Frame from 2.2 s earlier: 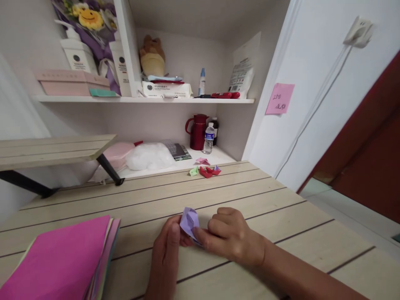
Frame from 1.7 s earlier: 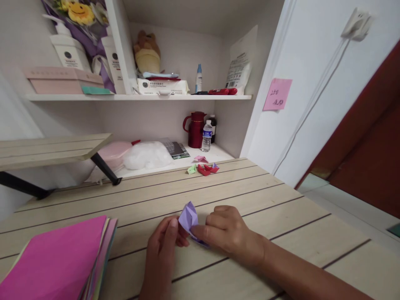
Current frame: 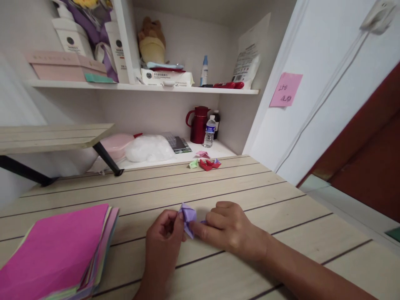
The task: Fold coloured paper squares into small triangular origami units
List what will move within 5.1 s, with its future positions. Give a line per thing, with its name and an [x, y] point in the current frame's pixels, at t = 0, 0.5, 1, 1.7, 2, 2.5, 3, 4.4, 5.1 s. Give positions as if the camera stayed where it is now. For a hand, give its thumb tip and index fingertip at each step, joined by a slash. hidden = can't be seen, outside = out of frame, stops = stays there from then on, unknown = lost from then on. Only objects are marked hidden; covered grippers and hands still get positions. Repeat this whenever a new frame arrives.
small purple origami unit: [188, 218] [181, 215] [178, 215] [178, 215] [181, 218] [183, 219] [182, 216] [181, 166] [186, 166]
left hand: [185, 213]/[184, 223] [176, 213]/[177, 222] [174, 211]/[175, 224] [174, 211]/[174, 228] [177, 212]/[177, 230] [180, 213]/[179, 236] [178, 214]/[181, 236] [165, 204]/[173, 214] [184, 216]/[185, 211]
right hand: [200, 228]/[194, 226] [207, 224]/[202, 226] [206, 227]/[202, 229] [207, 231]/[200, 230] [204, 232]/[194, 228] [200, 232]/[192, 230] [198, 227]/[196, 229] [187, 170]/[186, 166] [221, 235]/[212, 210]

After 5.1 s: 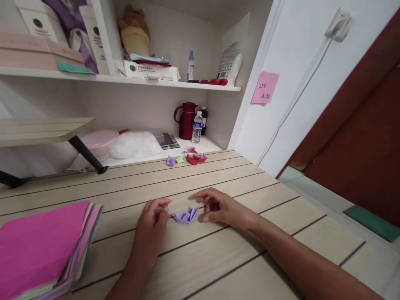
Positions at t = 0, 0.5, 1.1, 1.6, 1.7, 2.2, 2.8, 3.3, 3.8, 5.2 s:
purple origami boat shape: [186, 216] [186, 216] [186, 216] [191, 219] [192, 220] [193, 219] [194, 220] [193, 219] [199, 227] [197, 223]
left hand: [168, 208]/[170, 203] [175, 205]/[176, 199] [180, 209]/[181, 209] [181, 213]/[185, 211] [182, 215]/[189, 217] [181, 216]/[189, 212] [180, 220]/[192, 219] [165, 225]/[176, 212] [164, 220]/[174, 210] [191, 234]/[198, 225]
right hand: [203, 222]/[195, 200] [201, 223]/[195, 209] [205, 202]/[199, 193] [200, 214]/[198, 212] [201, 214]/[198, 213] [200, 214]/[192, 212] [201, 216]/[191, 212] [202, 204]/[178, 195] [204, 208]/[198, 211] [208, 228]/[202, 218]

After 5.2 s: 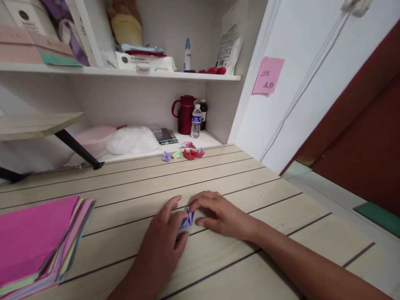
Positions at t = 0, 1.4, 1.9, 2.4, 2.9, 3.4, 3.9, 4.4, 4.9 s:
left hand: [180, 230]/[187, 221] [181, 229]/[188, 226] [182, 230]/[189, 229] [178, 232]/[186, 214] [179, 235]/[186, 214] [171, 226]/[176, 218] [174, 215]/[181, 220] [173, 214]/[177, 218] [169, 222]/[175, 201]
right hand: [198, 224]/[191, 215] [193, 226]/[192, 228] [193, 225]/[194, 227] [190, 234]/[188, 221] [189, 223]/[187, 220] [188, 220]/[186, 219] [187, 217]/[186, 219] [189, 214]/[184, 218] [198, 211]/[193, 199]

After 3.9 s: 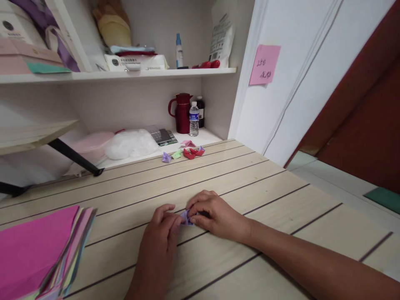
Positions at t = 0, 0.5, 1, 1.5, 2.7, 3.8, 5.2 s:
purple origami boat shape: [186, 217] [185, 222] [190, 220] [191, 219] [188, 221] [178, 238] [175, 221]
left hand: [177, 219]/[185, 223] [175, 218]/[180, 222] [172, 227]/[177, 204] [181, 230]/[187, 216] [185, 229]/[191, 225] [164, 236]/[182, 233] [164, 235]/[175, 207]
right hand: [191, 220]/[189, 222] [192, 217]/[187, 222] [201, 213]/[195, 200] [201, 224]/[188, 210] [200, 224]/[197, 229] [195, 217]/[181, 202] [185, 223]/[172, 218]

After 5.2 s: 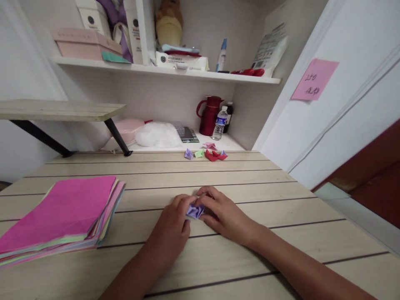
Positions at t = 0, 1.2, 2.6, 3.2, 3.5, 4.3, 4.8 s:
purple origami boat shape: [195, 212] [205, 211] [204, 205] [198, 211] [198, 214] [205, 215] [204, 217]
left hand: [182, 221]/[197, 199] [197, 218]/[200, 210] [196, 211]/[199, 195] [197, 206]/[194, 203] [189, 207]/[190, 212] [188, 217]/[203, 210] [196, 225]/[197, 227]
right hand: [203, 216]/[193, 208] [212, 216]/[214, 215] [210, 213]/[209, 215] [210, 217]/[205, 222] [210, 215]/[206, 217] [219, 213]/[213, 217] [215, 215]/[212, 218]

